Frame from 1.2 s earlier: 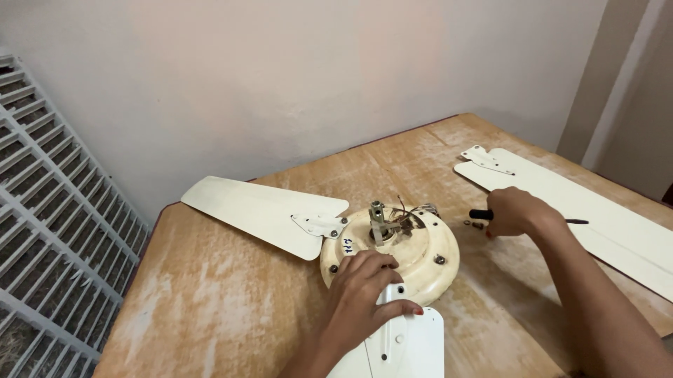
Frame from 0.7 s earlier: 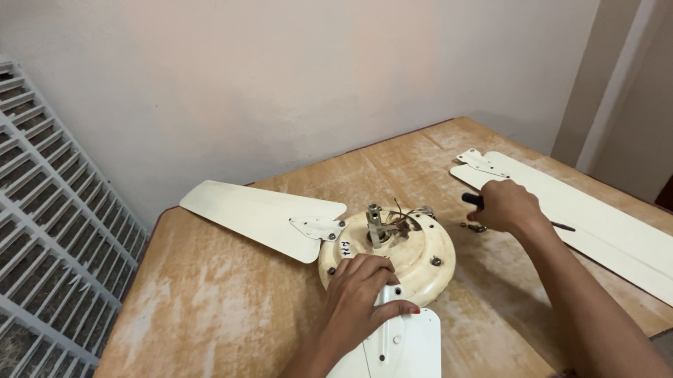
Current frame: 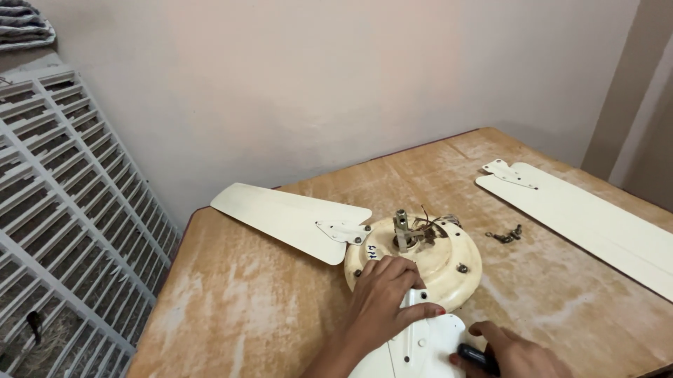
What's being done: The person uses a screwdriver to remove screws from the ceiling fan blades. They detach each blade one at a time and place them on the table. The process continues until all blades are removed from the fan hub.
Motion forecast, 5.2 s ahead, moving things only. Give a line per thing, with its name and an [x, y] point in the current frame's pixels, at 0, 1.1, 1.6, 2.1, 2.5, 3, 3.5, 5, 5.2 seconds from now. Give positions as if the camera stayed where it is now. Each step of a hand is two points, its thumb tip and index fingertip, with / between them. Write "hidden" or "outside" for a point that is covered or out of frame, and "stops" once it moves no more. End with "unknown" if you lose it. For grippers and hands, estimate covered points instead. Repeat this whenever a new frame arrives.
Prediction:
black-handled screwdriver: [486, 362] [529, 301] [585, 219] outside outside outside outside outside outside
white fan blade: [412, 352] [448, 347] [482, 302] [609, 291] [654, 280] [647, 276] [643, 274] [659, 261] [606, 230]
left hand: [442, 317]/[416, 292] [454, 283]/[407, 225] [451, 280]/[461, 284] [491, 210]/[498, 207] [536, 215]/[535, 209] [573, 236]/[563, 225] [606, 252]/[580, 253] [609, 240]/[571, 221] [576, 213]/[561, 186]
right hand: [460, 363]/[473, 334] [494, 290]/[495, 305] [553, 200]/[554, 217] outside outside outside outside outside outside

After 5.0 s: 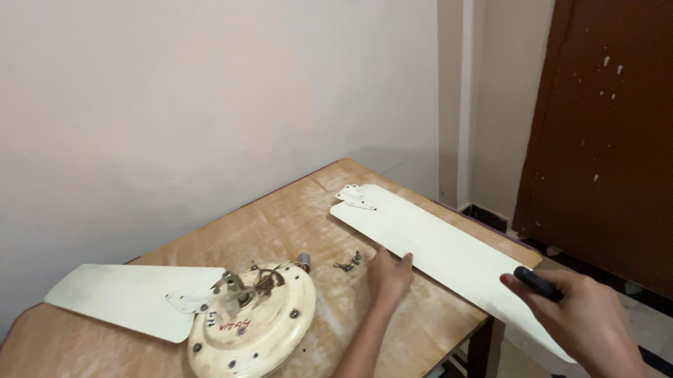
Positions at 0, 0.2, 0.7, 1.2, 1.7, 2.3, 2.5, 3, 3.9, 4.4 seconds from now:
black-handled screwdriver: [540, 285] [530, 294] [303, 305] [233, 288] [241, 285] stops
white fan blade: [447, 257] [412, 239] stops
white fan blade: [137, 299] [137, 299] [137, 299] [134, 305] [140, 298] [92, 344] outside outside outside outside
left hand: [412, 249]/[387, 238] [374, 236]/[362, 215] [195, 321]/[187, 305] [196, 347]/[188, 323] [182, 347]/[185, 315] [183, 364]/[183, 352] outside/[186, 376] outside [214, 355]/[189, 336] [216, 348]/[189, 328]
right hand: [515, 289]/[539, 309] [500, 301]/[522, 312] [291, 309]/[297, 291] [219, 296]/[244, 283] [241, 298]/[235, 284] [229, 301]/[234, 283] [229, 299]/[230, 276] [233, 297]/[227, 269] [243, 296]/[230, 267] [237, 299]/[226, 263]

